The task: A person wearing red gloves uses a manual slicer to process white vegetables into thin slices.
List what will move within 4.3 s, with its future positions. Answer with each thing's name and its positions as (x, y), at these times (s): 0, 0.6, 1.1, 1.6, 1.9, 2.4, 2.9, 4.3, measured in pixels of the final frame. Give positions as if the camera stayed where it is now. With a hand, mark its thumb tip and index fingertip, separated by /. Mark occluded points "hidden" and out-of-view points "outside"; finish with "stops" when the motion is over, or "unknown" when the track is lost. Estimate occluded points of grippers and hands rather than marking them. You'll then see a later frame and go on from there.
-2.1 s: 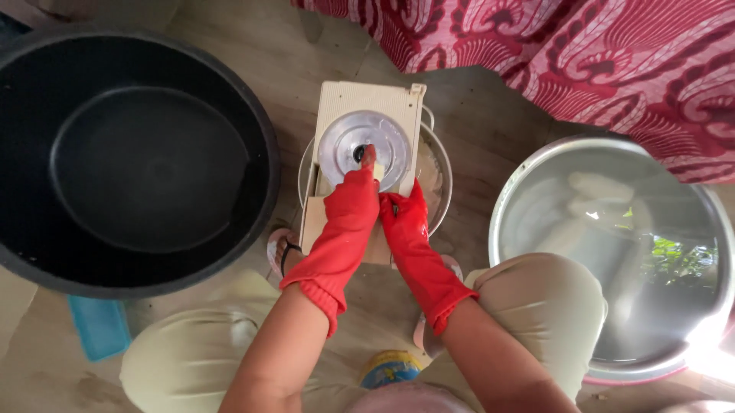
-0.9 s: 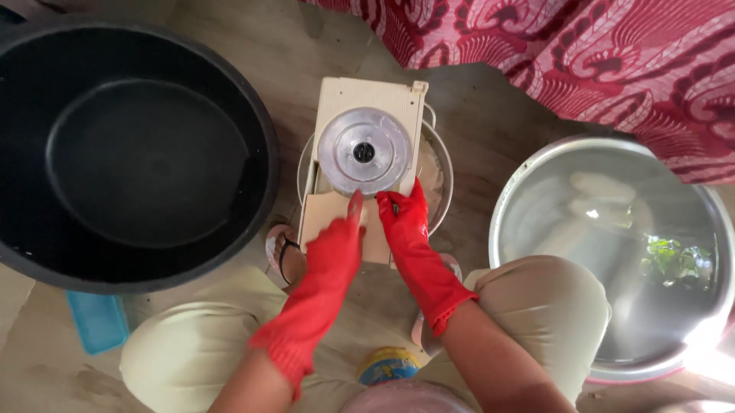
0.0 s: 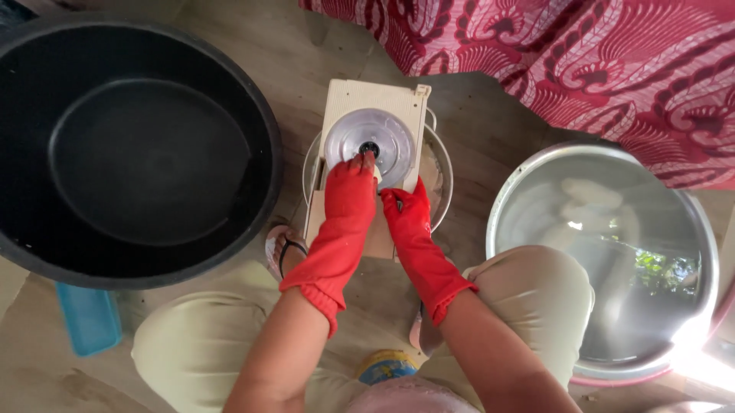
left hand: (373, 179)/(369, 152) (376, 181)/(379, 152) (373, 189)/(375, 159) (375, 184)/(375, 155) (364, 216)/(370, 186) (367, 213)/(371, 185) (366, 208)/(369, 181) (375, 207)/(368, 181)
right hand: (380, 189)/(403, 172) (380, 185)/(406, 166) (381, 189)/(404, 168) (381, 186)/(405, 166) (381, 187)/(405, 169) (380, 187)/(400, 169) (380, 187)/(399, 170) (381, 191)/(387, 184)

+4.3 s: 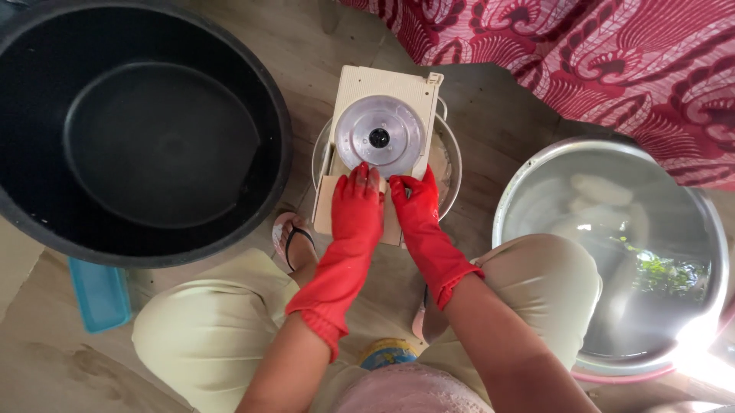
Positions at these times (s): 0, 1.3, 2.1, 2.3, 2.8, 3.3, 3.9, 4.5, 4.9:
left hand: (382, 195)/(375, 168) (374, 200)/(377, 173) (376, 184)/(379, 160) (377, 183)/(380, 159) (382, 171)/(383, 150) (357, 144)/(365, 126) (388, 139)/(377, 111) (386, 137)/(375, 112) (382, 131)/(372, 104)
right hand: (388, 179)/(394, 173) (390, 175)/(410, 158) (386, 174)/(395, 168) (384, 176)/(401, 162) (384, 178)/(390, 171) (384, 176)/(389, 174) (383, 176)/(393, 166) (387, 177)/(391, 171) (384, 178)/(401, 162)

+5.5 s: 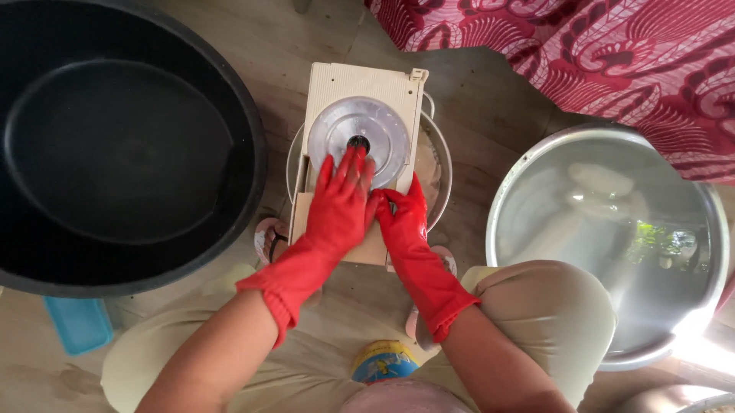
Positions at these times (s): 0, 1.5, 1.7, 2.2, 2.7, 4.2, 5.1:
long peeled white root vegetable: (557, 229) (557, 229) (557, 229) (557, 229) (557, 229) (557, 229) (583, 201)
left hand: (383, 192)/(374, 158) (375, 165)/(368, 133) (377, 154)/(365, 120) (378, 149)/(368, 115) (374, 213)/(372, 180) (390, 191)/(384, 160) (399, 183)/(396, 150)
right hand: (374, 197)/(377, 187) (374, 198)/(377, 187) (375, 195)/(383, 180) (370, 194)/(384, 178) (372, 191)/(382, 178) (610, 212)/(591, 212) (530, 216)/(531, 236)

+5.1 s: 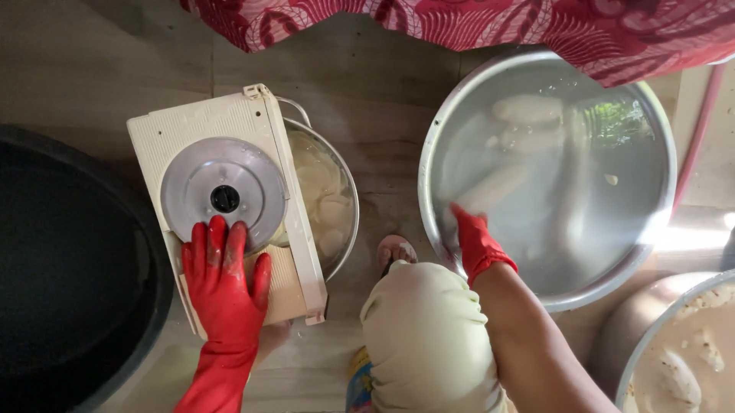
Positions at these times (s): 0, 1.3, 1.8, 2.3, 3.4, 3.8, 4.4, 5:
long peeled white root vegetable: (489, 192) (495, 232) outside outside outside outside outside outside
left hand: (267, 258)/(243, 227) (262, 266)/(234, 244) (316, 343)/(267, 306) (143, 373)/(199, 302) outside/(280, 378) outside/(248, 360) outside/(235, 381) (286, 402)/(234, 364)
right hand: (455, 204)/(467, 220) (467, 239)/(497, 209) (347, 279)/(352, 181) outside/(193, 385) outside/(193, 347) (240, 336)/(250, 264) (282, 248)/(316, 207) (280, 247)/(314, 208)

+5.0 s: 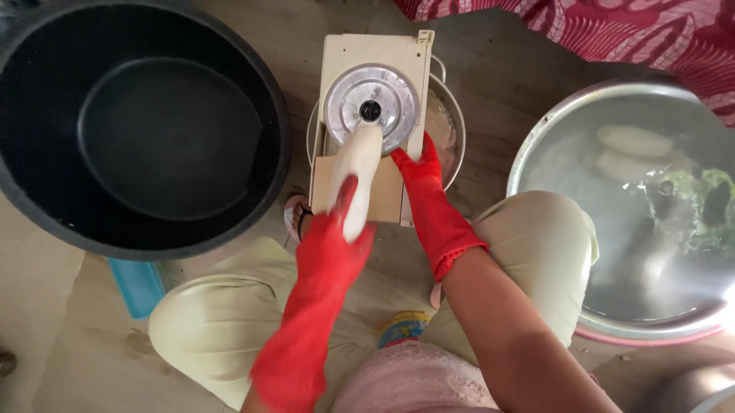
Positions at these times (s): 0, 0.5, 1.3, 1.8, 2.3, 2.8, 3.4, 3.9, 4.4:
long peeled white root vegetable: (357, 180) (359, 195) (359, 162) (359, 167) (359, 172) (353, 169) (354, 197) (355, 190) (359, 179)
left hand: (373, 223)/(352, 177) (374, 245)/(357, 198) (375, 206)/(356, 157) (375, 212)/(355, 162) (373, 219)/(353, 173) (367, 211)/(344, 162) (366, 243)/(351, 197) (360, 239)/(343, 190) (369, 216)/(350, 171)

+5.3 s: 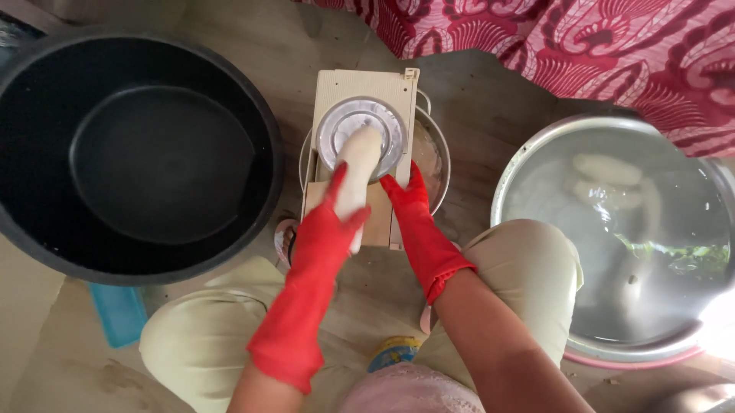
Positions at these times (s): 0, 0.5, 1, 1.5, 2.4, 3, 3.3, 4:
long peeled white root vegetable: (355, 184) (359, 223) (360, 230) (356, 237) (355, 197) (352, 224) (355, 206) (349, 228)
left hand: (369, 208)/(347, 166) (324, 227)/(369, 240) (370, 278)/(343, 228) (359, 290)/(345, 250) (366, 235)/(353, 205) (355, 263)/(345, 233) (357, 250)/(344, 215) (349, 275)/(335, 237)
right hand: (378, 171)/(408, 160) (388, 161)/(388, 141) (384, 163)/(387, 163) (407, 168)/(414, 152) (378, 182)/(383, 174) (375, 181)/(411, 155) (380, 191)/(376, 182) (381, 189)/(379, 181)

